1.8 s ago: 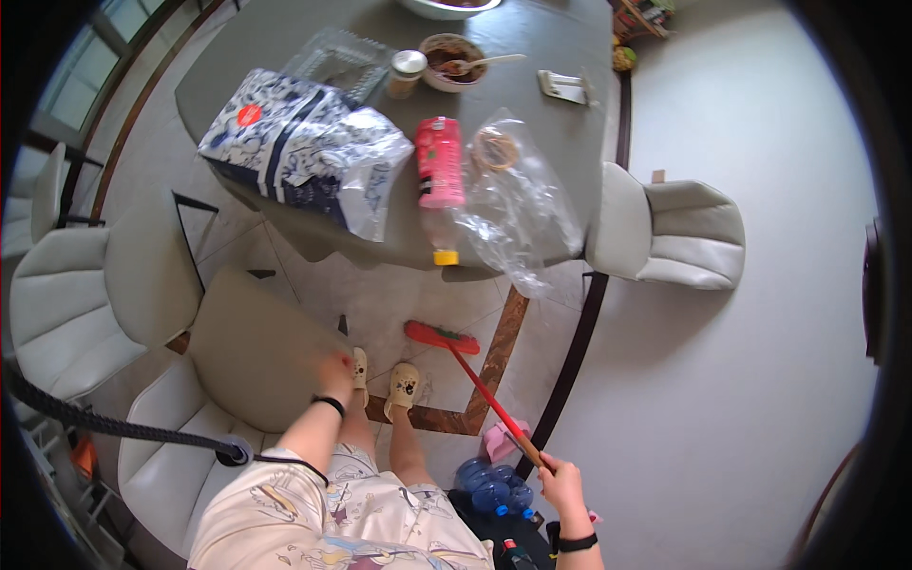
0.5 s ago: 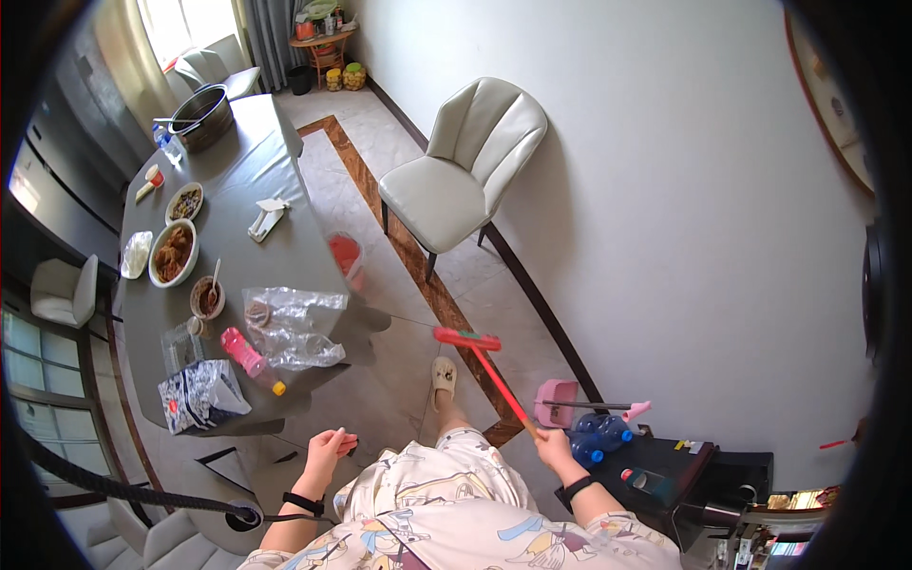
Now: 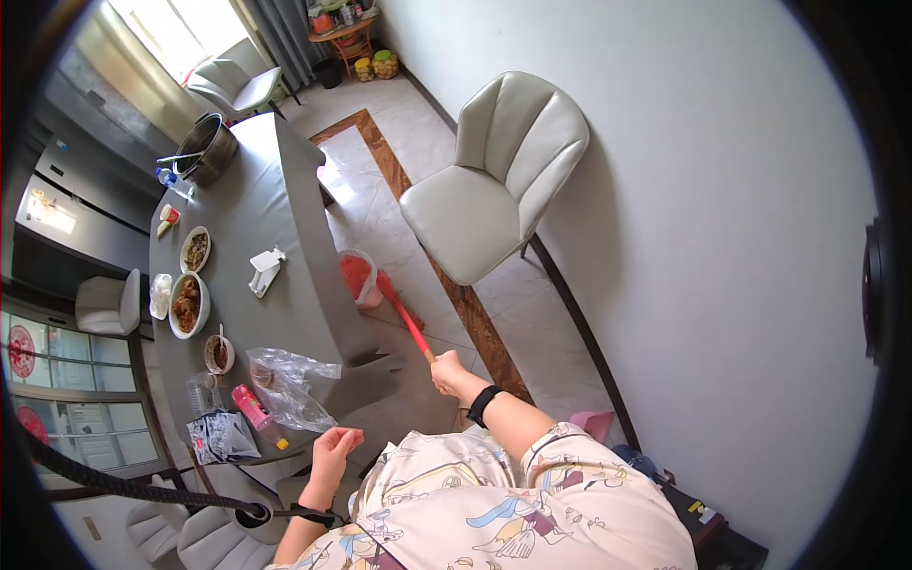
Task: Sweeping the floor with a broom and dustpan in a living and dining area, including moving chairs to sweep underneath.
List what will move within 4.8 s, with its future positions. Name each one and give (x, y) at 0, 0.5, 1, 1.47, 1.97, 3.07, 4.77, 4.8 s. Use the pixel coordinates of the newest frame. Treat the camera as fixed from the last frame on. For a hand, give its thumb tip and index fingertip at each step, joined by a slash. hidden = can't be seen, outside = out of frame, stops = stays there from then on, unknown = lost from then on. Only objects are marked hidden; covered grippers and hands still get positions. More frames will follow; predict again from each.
red broom: (406, 318) (378, 310) (457, 309) (540, 322) (571, 284) (488, 214) (392, 45) (391, 45)
light grey padded chair: (487, 192) (487, 192) (487, 192) (487, 192) (495, 194) (420, 174) (333, 56) (332, 56)
left hand: (351, 433)/(357, 435) (338, 405)/(343, 407) (387, 226)/(388, 229) (507, 149)/(502, 114) (524, 114)/(527, 87) (385, 104)/(384, 98) (304, 19)/(299, 17) (302, 19)/(297, 17)
right hand: (432, 366)/(430, 370) (402, 331)/(405, 332) (513, 377)/(513, 372) (544, 408)/(545, 406) (585, 341)/(579, 341) (509, 229)/(510, 241) (394, 48)/(399, 51) (393, 47)/(398, 51)

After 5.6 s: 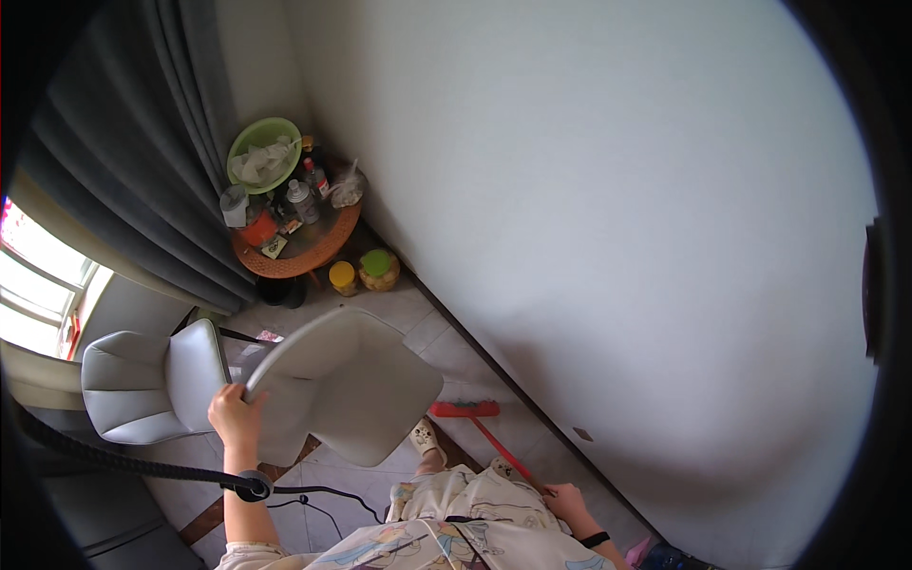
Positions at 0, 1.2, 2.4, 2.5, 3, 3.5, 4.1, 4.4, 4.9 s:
red broom: (492, 439) (449, 445) (403, 496) (430, 502) (494, 513) (517, 500) (551, 505) (534, 476) (595, 523)
light grey padded chair: (339, 388) (310, 357) stops
left hand: (262, 400)/(245, 395) (352, 511)/(321, 510) outside outside outside outside outside stops
right hand: (544, 498)/(545, 488) (562, 458)/(565, 464) (489, 487)/(470, 482) (525, 493)/(512, 488) (574, 518)/(565, 512) (582, 527)/(574, 519) (611, 527)/(607, 520) (578, 489)/(571, 483) (649, 549)/(646, 542)

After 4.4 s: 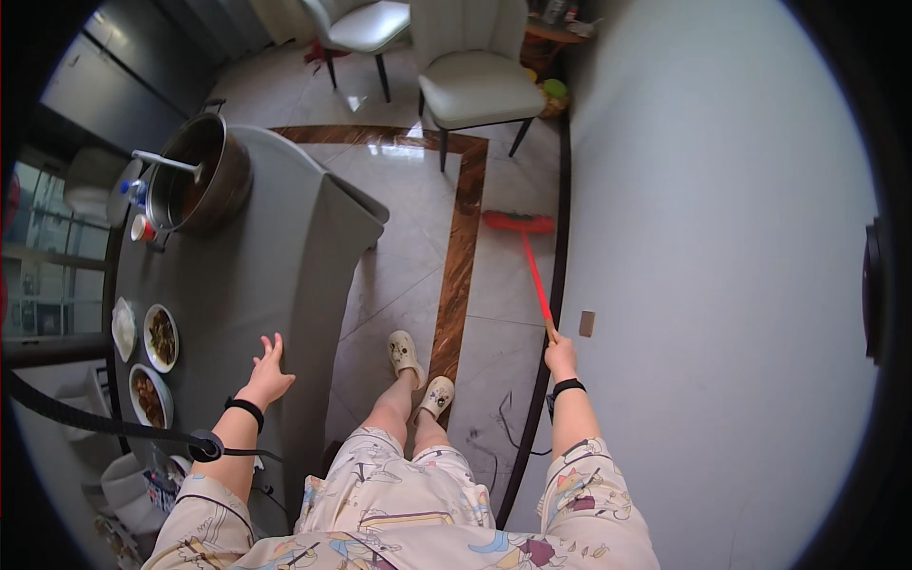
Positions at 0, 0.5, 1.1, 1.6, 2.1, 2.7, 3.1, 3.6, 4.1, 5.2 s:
red broom: (534, 271) (505, 437) (376, 339) (437, 427) (357, 430) (441, 485) (452, 428) (458, 544) (487, 500) outside
left hand: (292, 381)/(276, 333) (285, 380)/(277, 333) (306, 435)/(275, 399) (303, 452)/(281, 417) (302, 447)/(287, 411) (301, 444)/(285, 409) (294, 432)/(282, 399) (293, 446)/(276, 413) (297, 502)/(283, 467) (335, 495)/(339, 469)
right hand: (551, 341)/(551, 329) (513, 537)/(520, 525) (409, 416)/(407, 400) (488, 517)/(487, 504) (406, 487)/(402, 475) (473, 567)/(474, 559) (464, 497)/(467, 488) outside (473, 543)/(473, 537) outside

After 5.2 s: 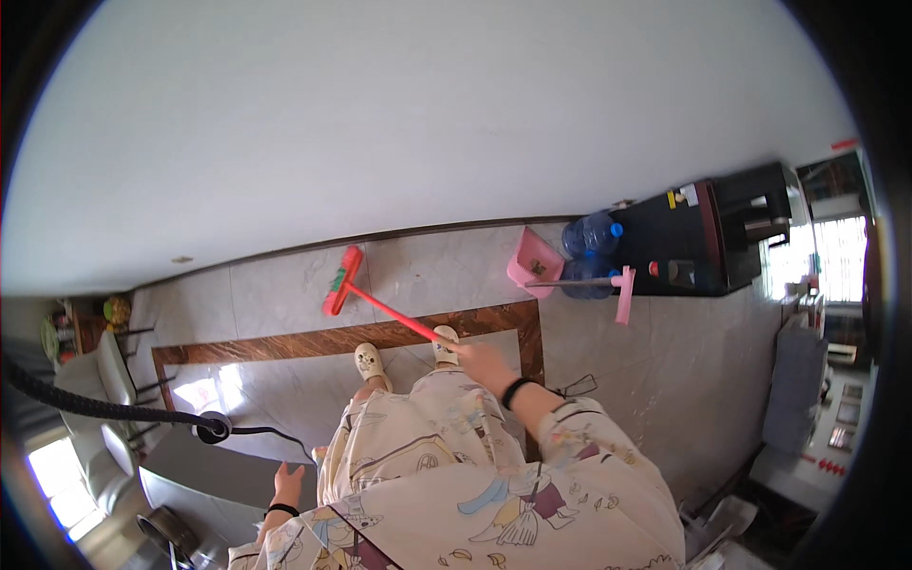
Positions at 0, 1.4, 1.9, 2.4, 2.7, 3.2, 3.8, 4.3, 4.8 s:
red broom: (385, 308) (568, 374) (616, 383) (631, 379) (606, 378) (606, 386) (562, 358) (428, 323) (526, 355)
pink long-handled dustpan: (536, 264) (536, 264) (536, 264) (536, 264) (536, 264) (534, 262) (467, 284) (304, 329) (299, 354)
left hand: (303, 468)/(286, 462) (604, 272)/(578, 254) (572, 387)/(565, 395) (588, 464)/(581, 458) (562, 352)/(558, 359) (601, 275)/(589, 277) (378, 297)/(377, 277) (224, 393)/(219, 380) (195, 415)/(198, 424)
right hand: (465, 357)/(453, 351) (571, 445)/(566, 458) (602, 432)/(598, 434) (602, 400)/(599, 403) (561, 425)/(557, 429) (566, 447)/(570, 448) (557, 449)/(564, 432) (471, 372)/(467, 364) (587, 431)/(577, 415)

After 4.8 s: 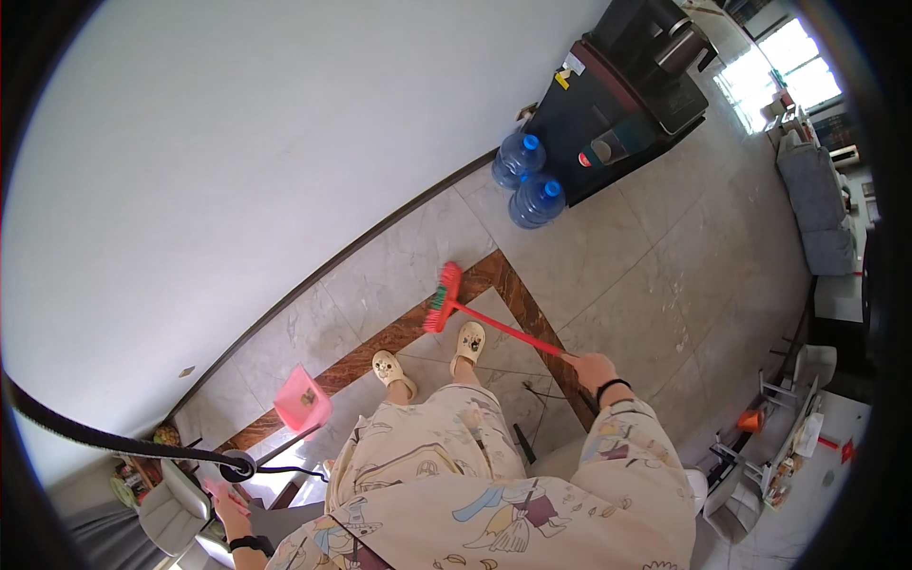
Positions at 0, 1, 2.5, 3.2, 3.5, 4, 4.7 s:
red broom: (482, 318) (564, 326) (599, 336) (596, 304) (603, 279) (605, 300) (610, 311)
pink long-handled dustpan: (302, 402) (374, 336) (412, 265) (477, 235) stops
left hand: (220, 484)/(225, 490) (254, 412)/(262, 418) (375, 258)/(374, 262) (463, 216)/(450, 189) (597, 282)/(613, 258) (641, 384)/(645, 387) (627, 425)/(613, 411)
right hand: (582, 369)/(565, 356) (628, 400)/(621, 387) (615, 428)/(610, 421) (615, 381)/(612, 379) (594, 338)/(593, 343) (580, 338)/(578, 334) (570, 339)/(574, 331)

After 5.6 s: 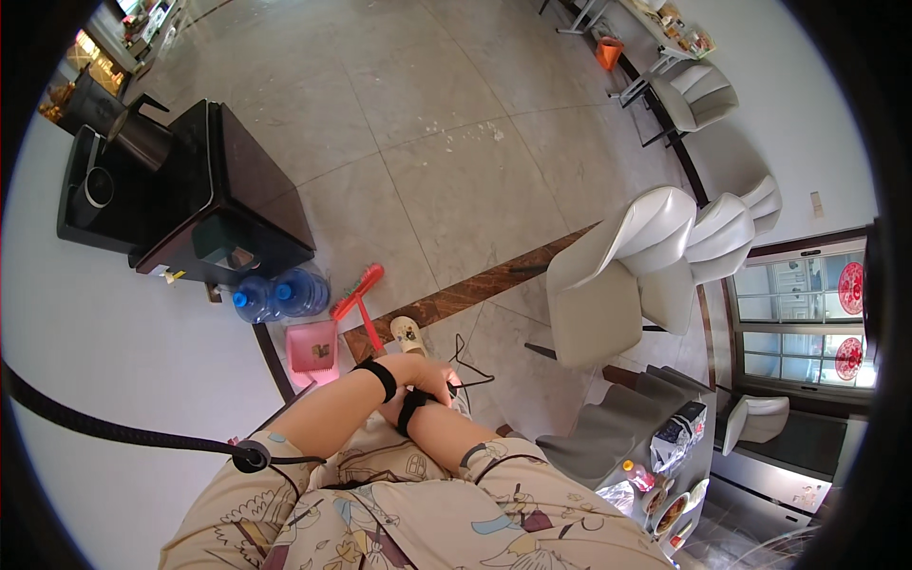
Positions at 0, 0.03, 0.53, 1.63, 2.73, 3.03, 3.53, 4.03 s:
red broom: (365, 315) (366, 315) (365, 314) (351, 315) (345, 320) (326, 349) (315, 354) (324, 353)
pink long-handled dustpan: (314, 351) (314, 351) (314, 351) (314, 351) (308, 355) (301, 359) (281, 361) (281, 361)
left hand: (444, 412)/(449, 401) (445, 412)/(449, 402) (457, 399)/(463, 383) (369, 374)/(366, 368) (263, 476)/(243, 477) (271, 467)/(252, 466) (370, 374)/(366, 371) (398, 380)/(391, 356)
right hand: (370, 393)/(370, 383) (371, 392)/(371, 382) (387, 382)/(389, 373) (377, 378)/(383, 371) (389, 370)/(394, 364) (384, 387)/(385, 382) (370, 402)/(373, 399) (374, 398)/(377, 397)

